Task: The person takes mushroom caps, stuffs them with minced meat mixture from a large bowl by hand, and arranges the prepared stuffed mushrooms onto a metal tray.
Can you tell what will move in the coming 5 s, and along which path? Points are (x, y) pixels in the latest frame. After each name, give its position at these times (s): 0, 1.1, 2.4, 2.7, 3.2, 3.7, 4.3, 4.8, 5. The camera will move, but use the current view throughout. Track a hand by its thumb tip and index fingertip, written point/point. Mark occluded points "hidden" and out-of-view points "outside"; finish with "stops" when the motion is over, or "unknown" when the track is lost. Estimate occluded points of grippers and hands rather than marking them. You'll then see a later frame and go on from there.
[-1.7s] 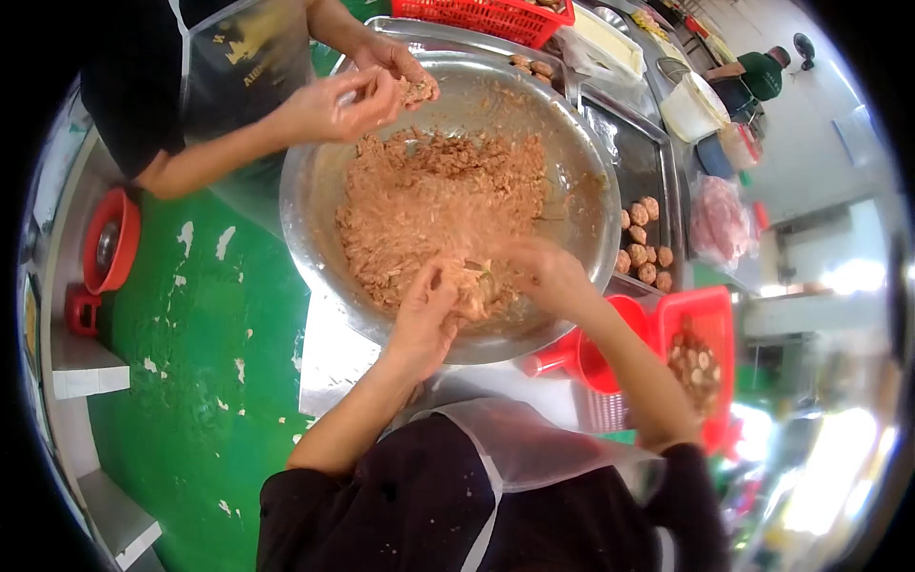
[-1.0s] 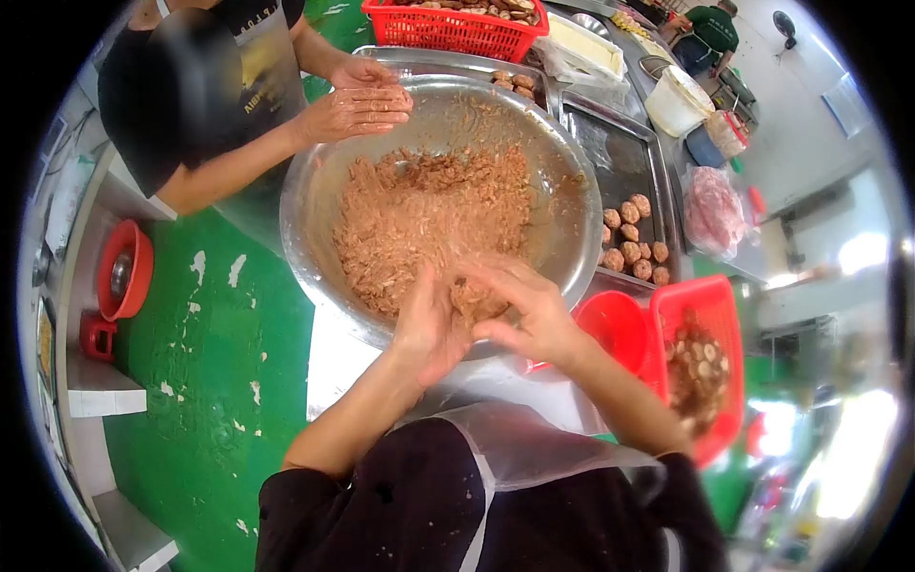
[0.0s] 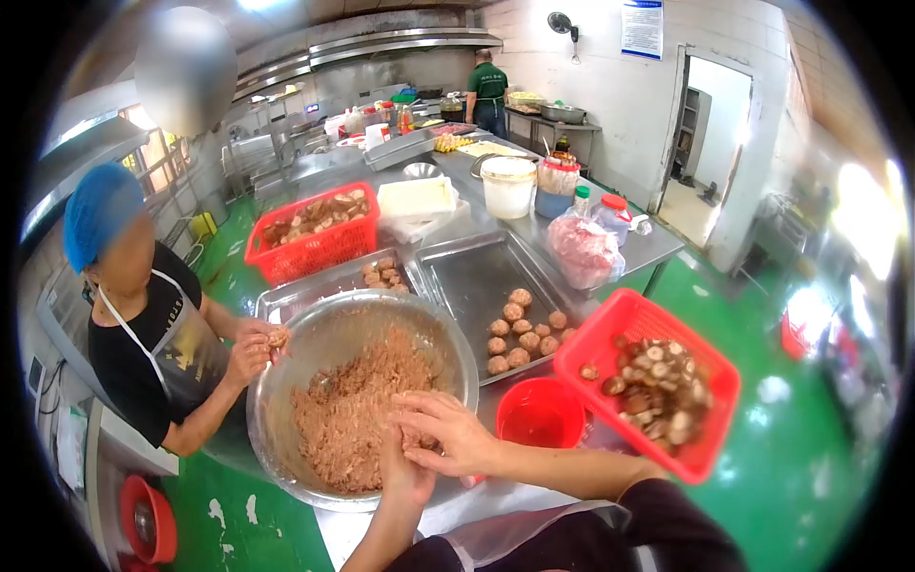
meat-stuffed mushroom cap: (419, 440) (409, 458) (400, 449) (395, 452) (402, 461) (433, 454) (432, 449) (462, 455) (489, 459)
left hand: (394, 422)/(418, 408) (396, 436)/(412, 424) (379, 433)/(399, 413) (373, 439)/(399, 420) (374, 443)/(406, 426) (417, 434)/(441, 423) (402, 434)/(428, 423) (446, 425)/(466, 418) (476, 420)/(494, 413)
right hand: (412, 444)/(400, 427) (401, 453)/(402, 442) (390, 442)/(380, 415) (395, 449)/(384, 431) (404, 457)/(396, 448) (418, 436)/(408, 419) (425, 384)/(410, 382) (412, 411)/(409, 408) (442, 417)/(441, 392)

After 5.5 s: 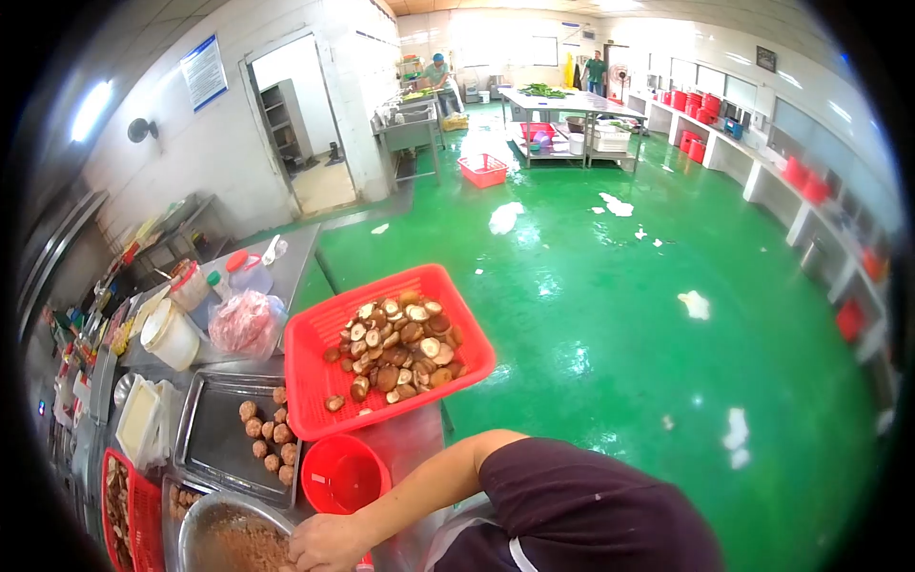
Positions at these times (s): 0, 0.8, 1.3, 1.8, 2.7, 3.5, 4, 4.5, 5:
meat-stuffed mushroom cap: hidden hidden hidden (332, 543) (309, 532) (327, 505) (318, 504) (240, 439) (265, 404)
left hand: (299, 542)/(301, 524) (318, 564)/(312, 549) (287, 556)/(291, 539) (296, 535)/(304, 520) (294, 534)/(299, 510) (288, 508)/(309, 483) (292, 495)/(309, 476) (220, 435)/(239, 429) (263, 389)/(264, 399)
right hand: outside/(313, 570) outside/(301, 566) (301, 561)/(294, 552) (292, 542)/(304, 544) (287, 513)/(278, 518) (327, 502)/(303, 488) (320, 507)/(297, 491) (349, 380)/(340, 380) (358, 358)/(352, 360)

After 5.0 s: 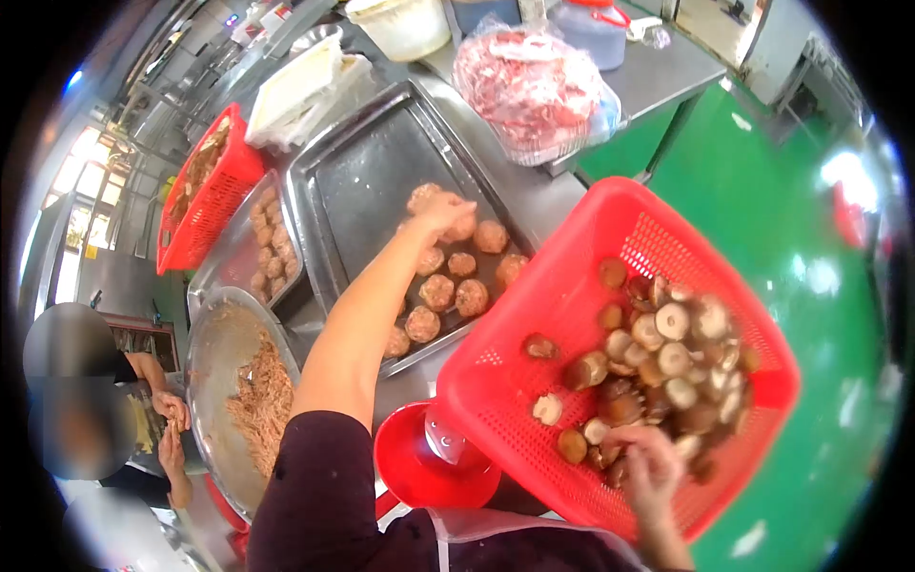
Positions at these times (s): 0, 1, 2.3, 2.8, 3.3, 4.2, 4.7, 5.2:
brown mushroom cap: hidden hidden (258, 529) (236, 521) (237, 505) (236, 517) (234, 525) (235, 540)
left hand: (475, 203)/(465, 209) (359, 413)/(372, 396) (249, 525)/(248, 513) (238, 526)/(229, 506) (228, 507)/(228, 492) (231, 518)/(232, 501) (234, 527)/(236, 504) (231, 534)/(233, 518)
right hand: (629, 442)/(620, 439) (603, 290)/(604, 294) (264, 519)/(253, 508) (302, 476)/(296, 473) (302, 492)/(302, 487) (244, 520)/(231, 516) (237, 535)/(228, 528) (220, 534)/(214, 528)

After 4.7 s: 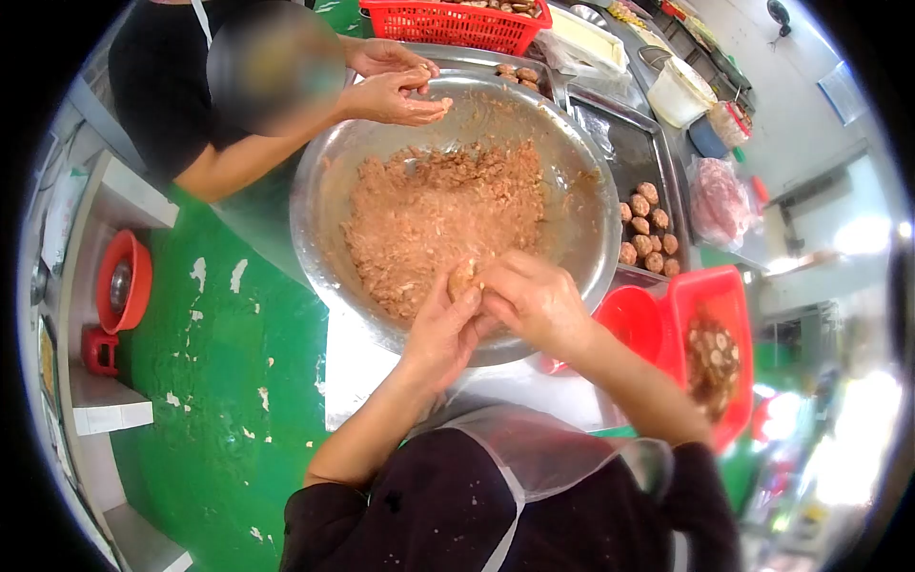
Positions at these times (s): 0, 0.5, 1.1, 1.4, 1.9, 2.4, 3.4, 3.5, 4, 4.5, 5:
brown mushroom cap: (466, 283) (477, 305) (461, 300) (461, 297) (482, 317) (470, 314) (478, 324) (472, 326) (492, 327) (482, 328) (481, 317)
left hand: (471, 286)/(471, 259) (457, 293)/(477, 272) (430, 279)/(472, 269) (432, 279)/(474, 268) (466, 285)/(492, 274) (423, 289)/(483, 283) (459, 298)/(494, 284) (449, 311)/(483, 305) (463, 301)/(503, 294) (455, 298)/(492, 291) (441, 293)/(481, 280)
right hand: (488, 299)/(485, 279) (490, 278)/(475, 262) (480, 298)/(472, 283) (480, 313)/(483, 292) (475, 278)/(461, 234) (468, 309)/(463, 298) (474, 309)/(462, 285) (468, 311)/(455, 293) (490, 262)/(456, 241) (470, 305)/(463, 254) (478, 286)/(465, 256)

